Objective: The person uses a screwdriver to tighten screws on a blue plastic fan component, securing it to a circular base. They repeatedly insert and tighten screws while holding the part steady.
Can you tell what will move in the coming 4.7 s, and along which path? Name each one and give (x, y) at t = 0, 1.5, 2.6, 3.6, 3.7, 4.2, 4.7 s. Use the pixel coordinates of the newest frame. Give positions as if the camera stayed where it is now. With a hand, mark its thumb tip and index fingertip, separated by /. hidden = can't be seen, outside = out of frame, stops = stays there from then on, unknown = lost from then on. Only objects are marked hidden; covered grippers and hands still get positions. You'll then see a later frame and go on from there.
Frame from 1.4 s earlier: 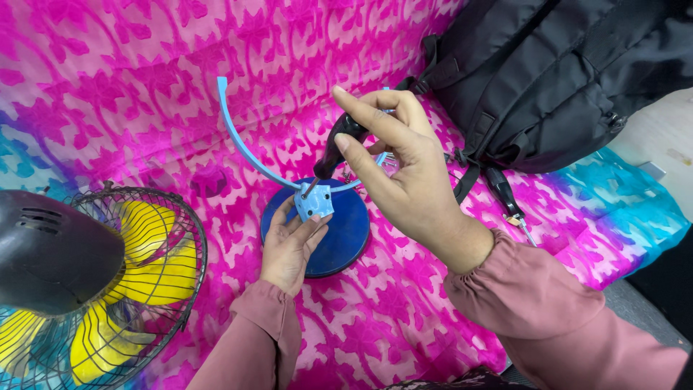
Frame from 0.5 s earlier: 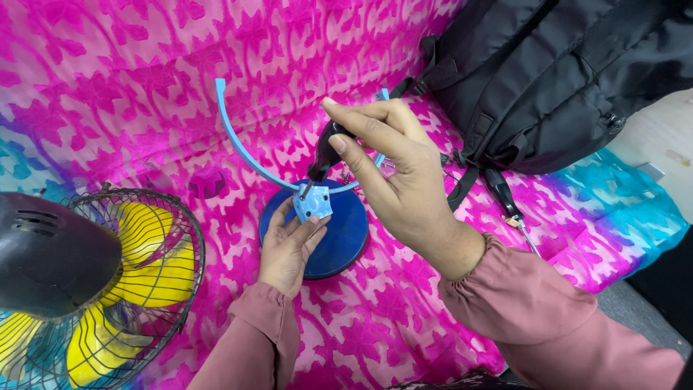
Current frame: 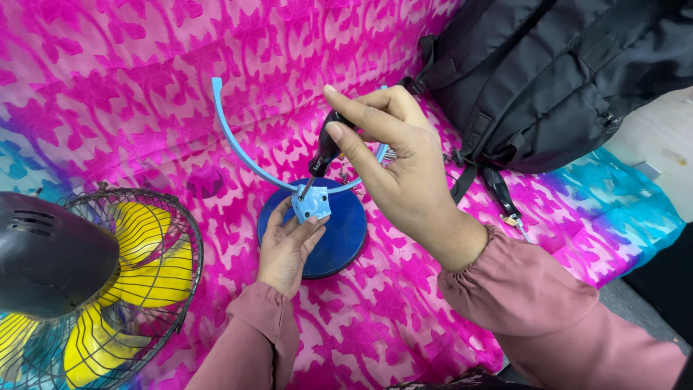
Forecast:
black-handled screwdriver: (327, 148) (321, 142) (323, 151) (322, 152) (322, 155) (310, 162) (325, 152)
right hand: (334, 133)/(329, 89) (333, 124)/(324, 70) (330, 149)/(324, 96) (327, 155)/(322, 93) (323, 156)/(321, 100) (312, 158)/(298, 116) (327, 139)/(325, 87)

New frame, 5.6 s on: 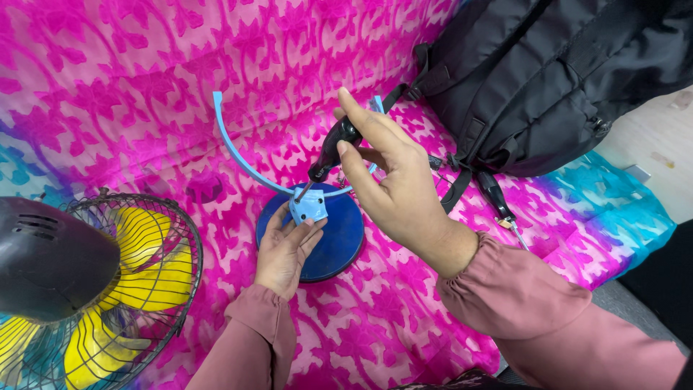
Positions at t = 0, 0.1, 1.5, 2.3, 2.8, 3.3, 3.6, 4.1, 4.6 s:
right hand: (342, 147)/(341, 87) (338, 150)/(336, 91) (341, 152)/(337, 92) (330, 157)/(323, 102) (334, 151)/(331, 94) (357, 144)/(353, 95) (337, 159)/(331, 117) (345, 144)/(346, 99) (345, 141)/(339, 96)

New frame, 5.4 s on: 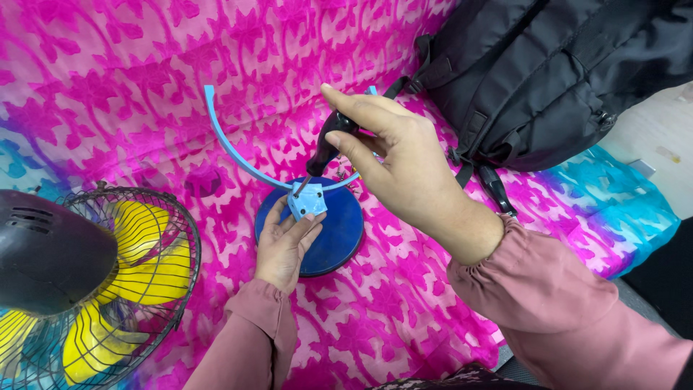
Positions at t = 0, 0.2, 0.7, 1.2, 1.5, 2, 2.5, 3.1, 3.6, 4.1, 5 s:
light blue U-shaped fan bracket: (306, 196) (307, 196) (307, 197) (307, 196) (307, 196) (307, 196) (307, 196) (304, 195) (298, 193) (286, 194) (283, 195)
black-handled screwdriver: (326, 151) (328, 154) (326, 155) (326, 152) (320, 155) (317, 158) (323, 159) (321, 157) (334, 152) (356, 173) (355, 195)
left hand: (309, 216)/(295, 195) (309, 215)/(293, 196) (310, 216)/(294, 196) (310, 216)/(294, 195) (310, 215)/(296, 194) (310, 215)/(294, 195) (310, 215)/(297, 194) (308, 214)/(291, 192) (308, 212)/(282, 191) (299, 213)/(268, 198) (299, 215)/(266, 197)
right hand: (331, 140)/(323, 87) (323, 146)/(321, 95) (323, 150)/(315, 95) (324, 145)/(319, 88) (321, 148)/(312, 85) (321, 153)/(307, 97) (326, 159)/(310, 96) (325, 160)/(313, 101) (336, 150)/(340, 90) (387, 154)/(382, 140) (379, 207)/(390, 199)

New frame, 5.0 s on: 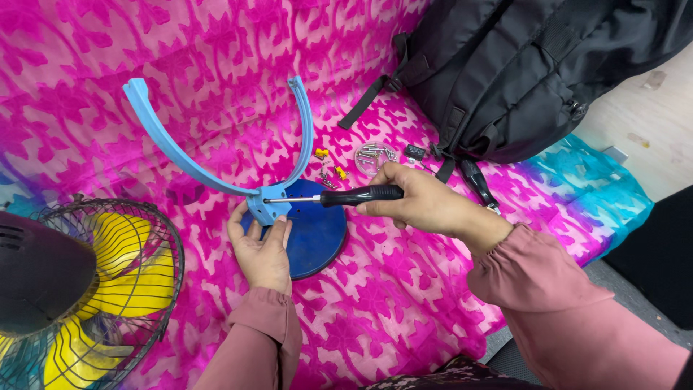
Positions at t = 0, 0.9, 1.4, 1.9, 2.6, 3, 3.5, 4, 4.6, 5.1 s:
black-handled screwdriver: (338, 197) (333, 178) (323, 175) (318, 174) (317, 173) (315, 171) (303, 172) (305, 163) (303, 161) (295, 163)
right hand: (362, 208)/(373, 199) (359, 179)/(347, 148) (348, 174)/(341, 120) (340, 171)/(338, 123) (338, 170)/(340, 116) (332, 164)/(336, 118) (315, 173)/(313, 116) (329, 156)/(328, 99) (328, 156)/(318, 101) (311, 153)/(299, 93)

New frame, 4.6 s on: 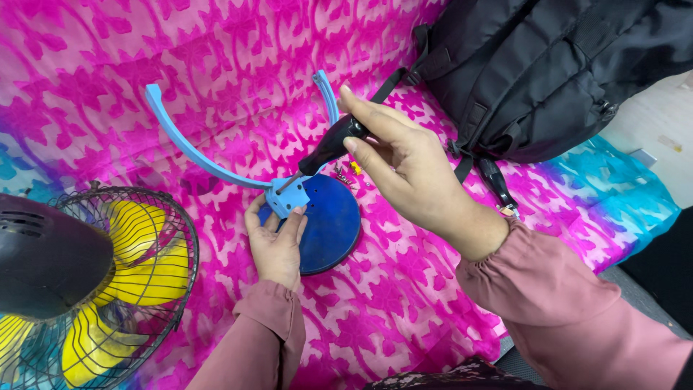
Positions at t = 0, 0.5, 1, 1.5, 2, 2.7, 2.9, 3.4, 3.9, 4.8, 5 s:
black-handled screwdriver: (323, 153) (315, 154) (323, 151) (321, 153) (325, 159) (321, 157) (316, 155) (314, 148) (316, 151) (314, 153) (308, 154)
right hand: (348, 148)/(341, 92) (332, 144)/(323, 82) (340, 138)/(338, 80) (336, 145)/(337, 94) (326, 157)/(323, 109) (323, 153)/(318, 109) (335, 151)/(321, 86) (333, 143)/(324, 82) (329, 145)/(322, 82) (318, 143)/(313, 91) (320, 155)/(315, 90)

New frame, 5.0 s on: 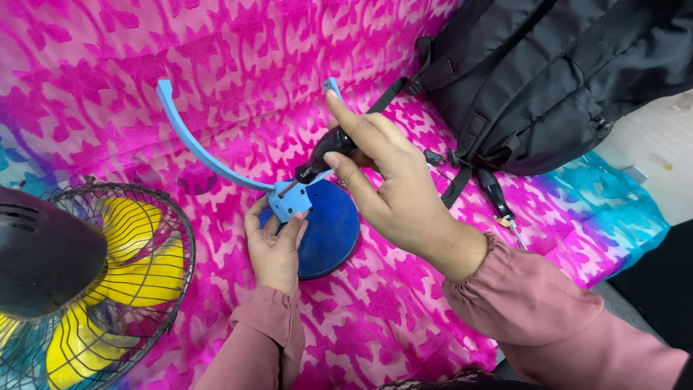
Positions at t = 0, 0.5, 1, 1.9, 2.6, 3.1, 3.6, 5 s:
light blue U-shaped fan bracket: (288, 197) (290, 198) (290, 199) (267, 152) (295, 162) (238, 146) (247, 174) (246, 191)
black-handled screwdriver: (318, 160) (328, 172) (337, 167) (359, 183) (368, 191) (345, 184) (333, 188) (321, 201)
left hand: (300, 214)/(270, 197) (302, 217)/(270, 198) (304, 218)/(273, 198) (283, 181)/(248, 164) (295, 187)/(272, 172) (249, 176)/(209, 158) (253, 196)/(232, 164) (238, 197)/(241, 193)
right hand: (330, 161)/(328, 98) (344, 180)/(343, 118) (361, 174)/(345, 115) (394, 190)/(391, 207) (391, 222)/(382, 192) (393, 186)/(370, 184) (368, 193)/(361, 210) (341, 227)/(346, 193)

